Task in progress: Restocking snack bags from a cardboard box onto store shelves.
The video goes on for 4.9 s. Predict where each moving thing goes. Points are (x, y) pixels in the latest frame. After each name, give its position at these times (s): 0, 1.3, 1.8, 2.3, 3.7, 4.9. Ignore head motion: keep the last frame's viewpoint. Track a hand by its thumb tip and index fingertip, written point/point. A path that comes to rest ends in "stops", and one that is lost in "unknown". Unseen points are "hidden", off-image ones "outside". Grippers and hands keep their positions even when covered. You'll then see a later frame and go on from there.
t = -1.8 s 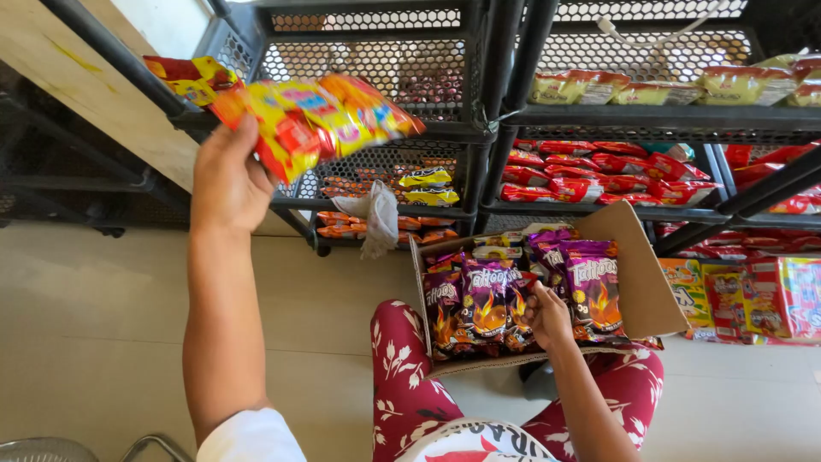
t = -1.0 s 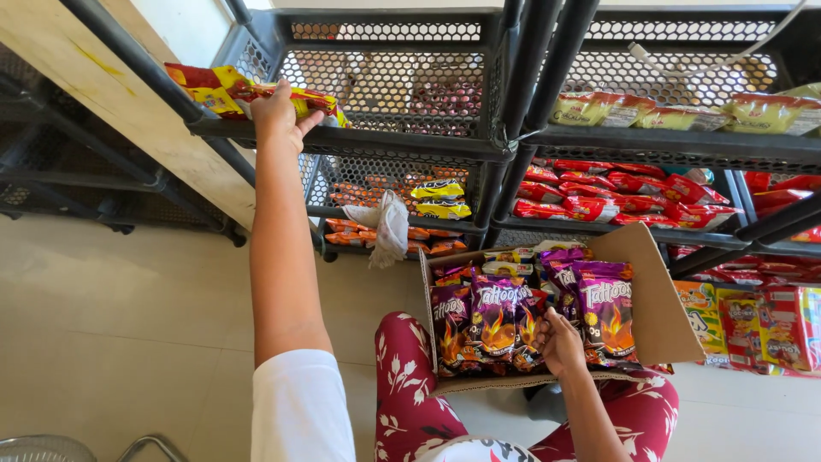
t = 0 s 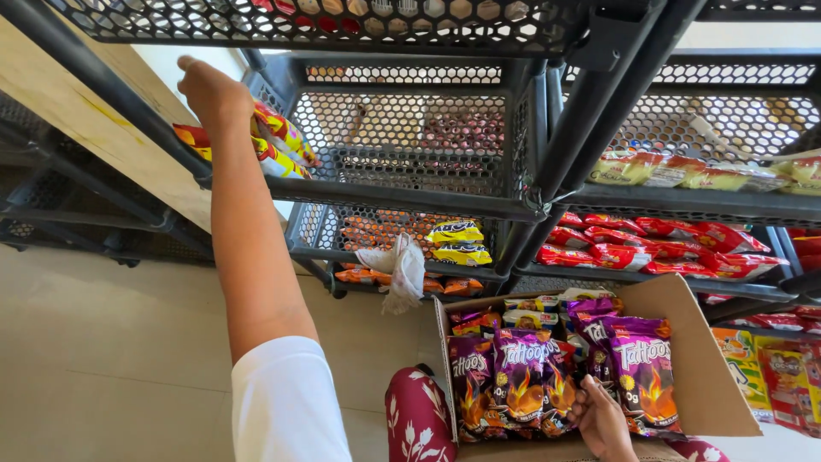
purple Tattoos chip bag: (522, 376) (522, 376) (522, 376) (522, 380) (542, 377) (549, 366)
left hand: (227, 74)/(202, 66) (248, 102)/(240, 94) (405, 188)/(408, 151) (511, 380)/(505, 347) (513, 377)/(499, 347) (507, 386)/(510, 373)
right hand: (590, 378)/(585, 385) (597, 378)/(590, 385) (644, 393)/(637, 395) (642, 387)/(633, 387) (572, 421)/(568, 390) (622, 370)/(592, 367)

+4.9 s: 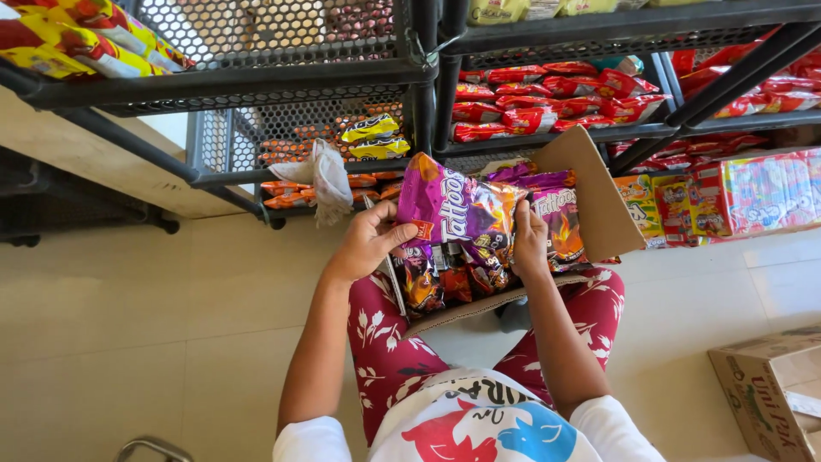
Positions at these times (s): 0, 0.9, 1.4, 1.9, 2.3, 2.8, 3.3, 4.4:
purple Tattoos chip bag: (459, 212) (418, 214) (239, 59) (179, 32) (184, 38) (160, 44) stops
purple Tattoos chip bag: (419, 280) (419, 280) (419, 280) (419, 280) (419, 280) (409, 267) (410, 258) (435, 216)
purple Tattoos chip bag: (489, 266) (489, 266) (464, 238) (462, 238) (468, 234) stops
left hand: (413, 228)/(416, 218) (383, 220)/(397, 205) (199, 85)/(199, 53) (166, 2)/(159, 8) (171, 3)/(167, 14) outside (383, 218)/(377, 182) (392, 189)/(384, 198)
right hand: (525, 202)/(502, 208) (469, 200)/(455, 219) (463, 218)/(448, 224) (468, 229)/(456, 233) (439, 226)/(431, 228) (399, 250)/(426, 213) (422, 232)/(422, 232) (500, 204)/(494, 226)

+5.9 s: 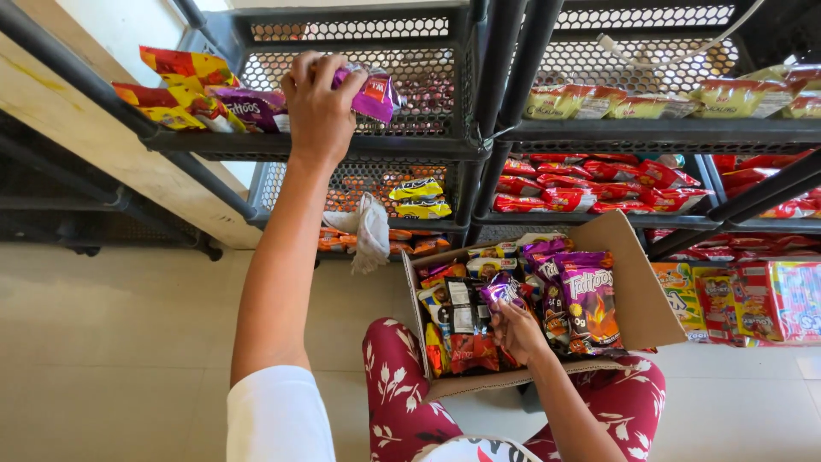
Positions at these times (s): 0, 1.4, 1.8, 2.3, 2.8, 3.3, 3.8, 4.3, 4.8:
purple Tattoos chip bag: (362, 92) (297, 88) stops
yellow and red corn chip bag: (435, 349) (435, 349) (435, 349) (443, 339) (453, 325) (453, 306) (457, 297) (460, 325) (465, 309)
purple Tattoos chip bag: (505, 302) (506, 296) (523, 299) (540, 304) stops
black and yellow snack bag: (462, 308) (462, 308) (482, 310) (475, 328) (467, 331) stops
left hand: (347, 96)/(362, 75) (441, 301)/(436, 304) (501, 326)/(475, 299) (466, 350)/(462, 335) (454, 322)/(450, 285) (406, 284)/(409, 279) (383, 293)/(381, 293) (405, 286)/(406, 286) (407, 285)/(409, 291)
right hand: (503, 299)/(496, 308) (508, 309)/(502, 312) (519, 319)/(517, 323) (480, 331)/(487, 309) (509, 308)/(503, 305) (511, 293)/(499, 295) (503, 338)/(504, 338) (531, 303)/(522, 309) (542, 274)/(531, 279)

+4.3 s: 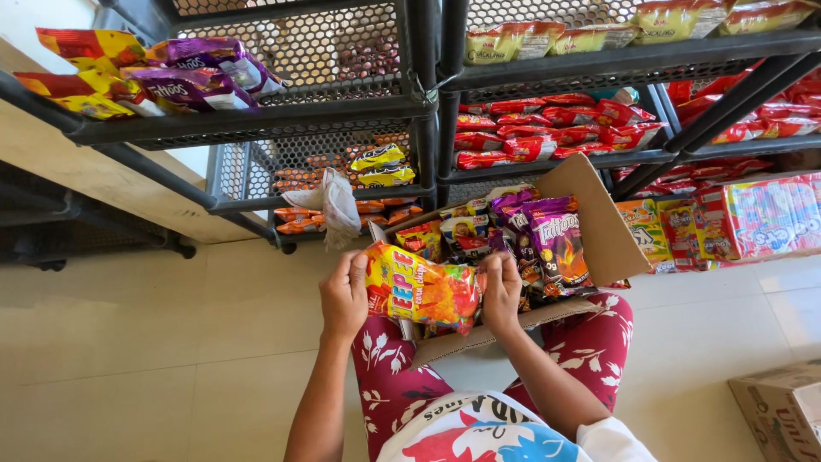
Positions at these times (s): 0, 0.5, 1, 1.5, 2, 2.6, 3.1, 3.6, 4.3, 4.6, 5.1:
yellow and red corn chip bag: (422, 287) (427, 272) (283, 66) (127, 23) (131, 57) (115, 25) stops
yellow and red corn chip bag: (419, 241) (419, 241) (419, 241) (419, 241) (419, 241) (419, 241) (428, 246) (440, 253) (454, 247) (461, 256) (461, 257)
left hand: (364, 256)/(366, 257) (368, 256)/(372, 262) (215, 92)/(221, 64) (77, 1)/outside (96, 37)/(76, 43) (174, 28)/(146, 21) (422, 239)/(414, 243) (424, 257)/(426, 245) (411, 244)/(414, 228) (409, 232)/(408, 241) (425, 248)/(429, 232)
right hand: (495, 259)/(487, 265) (504, 229)/(495, 236) (471, 233)/(473, 244) (478, 244)/(480, 255) (484, 246)/(486, 256) (481, 250)/(483, 259) (475, 277)/(480, 285) (470, 284)/(474, 291) (522, 244)/(505, 243) (534, 245)/(512, 242) (529, 237)/(528, 256)

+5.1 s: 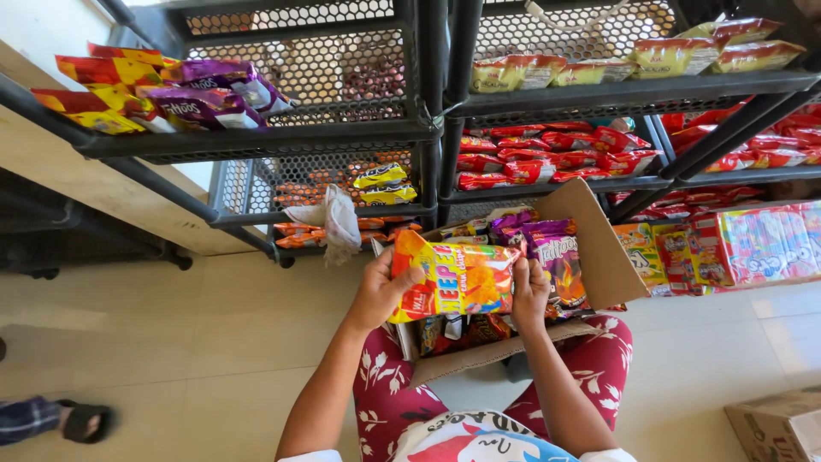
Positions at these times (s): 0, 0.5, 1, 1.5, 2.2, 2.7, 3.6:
yellow and red corn chip bag: (454, 278) (423, 252) (222, 24) (161, 43) (166, 61) (174, 68) (161, 56)
left hand: (417, 270)/(422, 254) (387, 243)/(393, 221) (175, 39)/(176, 27) (110, 31)/(65, 16) (120, 51)/(110, 45) (139, 88)/(114, 80) (427, 346)/(421, 314)
right hand: (521, 259)/(521, 279) (501, 258)/(492, 269) (470, 292)/(476, 303) (468, 299)/(475, 304) (467, 299)/(475, 302) (465, 301)/(475, 303) (458, 295)/(467, 293)

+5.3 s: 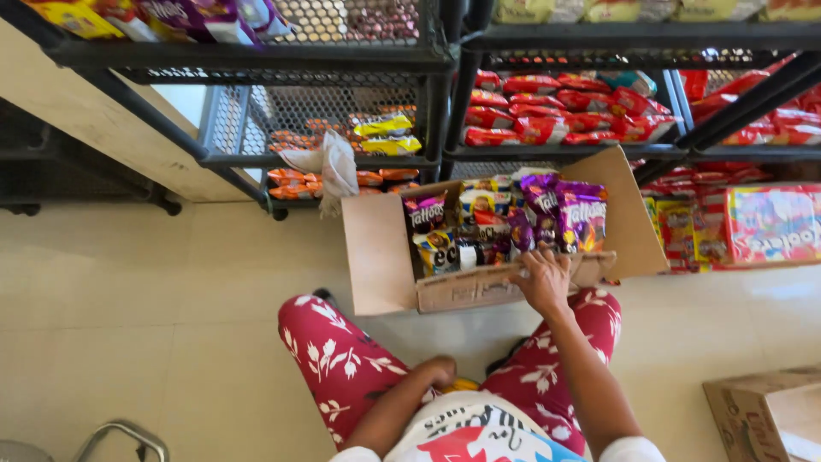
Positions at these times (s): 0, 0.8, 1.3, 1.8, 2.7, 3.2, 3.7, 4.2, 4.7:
open cardboard box: (507, 231) (510, 228) (510, 224) (513, 242) (491, 242) stops
black and yellow snack bag: (436, 252) (436, 252) (436, 252) (436, 252) (436, 252) (428, 254) (417, 258) (413, 253) (429, 267)
orange and dark brown snack bag: (482, 238) (482, 238) (482, 238) (482, 238) (482, 238) (482, 238) (463, 272) (457, 252) (451, 174)
right hand: (508, 280)/(520, 261) (509, 289)/(526, 274) (523, 283)/(540, 275) (514, 292)/(533, 284) (481, 323)/(493, 309) (485, 319)/(498, 298) (460, 259)/(463, 257) (464, 258)/(456, 253) (489, 185)/(475, 187)

